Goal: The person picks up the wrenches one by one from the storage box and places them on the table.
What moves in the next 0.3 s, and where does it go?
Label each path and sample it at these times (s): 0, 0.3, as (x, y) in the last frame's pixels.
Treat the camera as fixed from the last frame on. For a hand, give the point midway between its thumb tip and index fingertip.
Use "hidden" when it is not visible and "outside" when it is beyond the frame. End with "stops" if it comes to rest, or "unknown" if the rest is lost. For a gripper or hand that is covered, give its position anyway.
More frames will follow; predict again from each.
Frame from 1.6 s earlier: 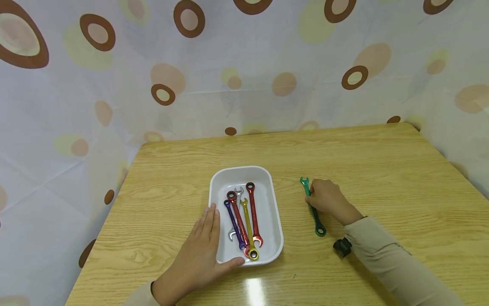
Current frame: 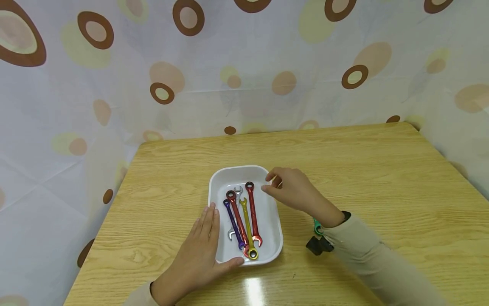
right hand: (270, 184) (254, 196)

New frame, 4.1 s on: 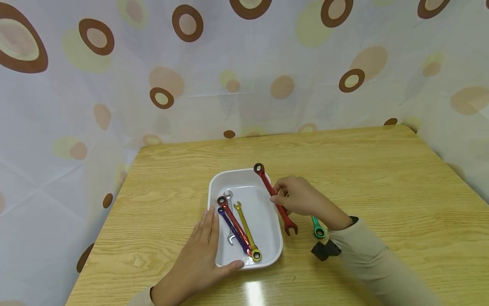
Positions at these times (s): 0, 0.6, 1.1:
large red wrench: (276, 199) (327, 199) (327, 205)
right hand: (277, 196) (324, 196) (327, 202)

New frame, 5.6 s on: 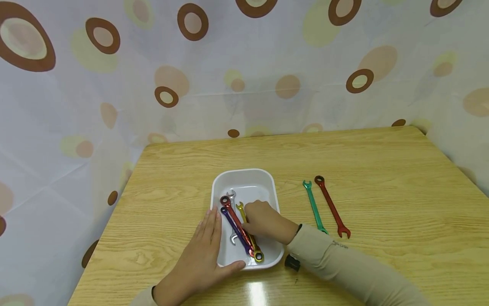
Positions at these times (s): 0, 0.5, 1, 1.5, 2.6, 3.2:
yellow wrench: (250, 231) (250, 232) (251, 232) (250, 231) (253, 219) (282, 200)
right hand: (250, 222) (254, 225) (254, 224) (255, 223) (255, 213) (283, 195)

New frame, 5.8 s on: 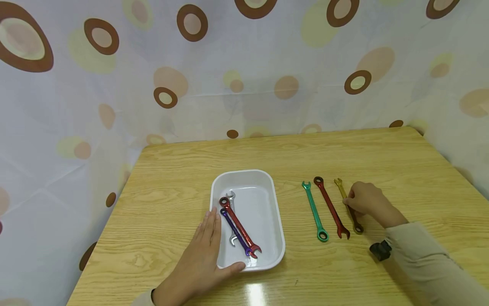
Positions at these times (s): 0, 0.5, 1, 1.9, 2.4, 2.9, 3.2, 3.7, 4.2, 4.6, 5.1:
right hand: (347, 204) (348, 204) (329, 187) (278, 221) unknown

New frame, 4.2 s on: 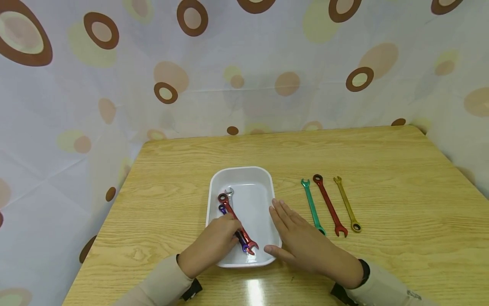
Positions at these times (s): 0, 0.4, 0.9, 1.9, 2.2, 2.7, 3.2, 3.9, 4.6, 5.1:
purple wrench: (235, 229) (234, 229) (236, 228) (239, 230) (239, 223) (218, 200) (192, 201) (194, 211) (189, 211) (187, 212)
left hand: (244, 232) (240, 225) (243, 227) (243, 227) (244, 220) (226, 198) (202, 197) (202, 207) (198, 208) (197, 209)

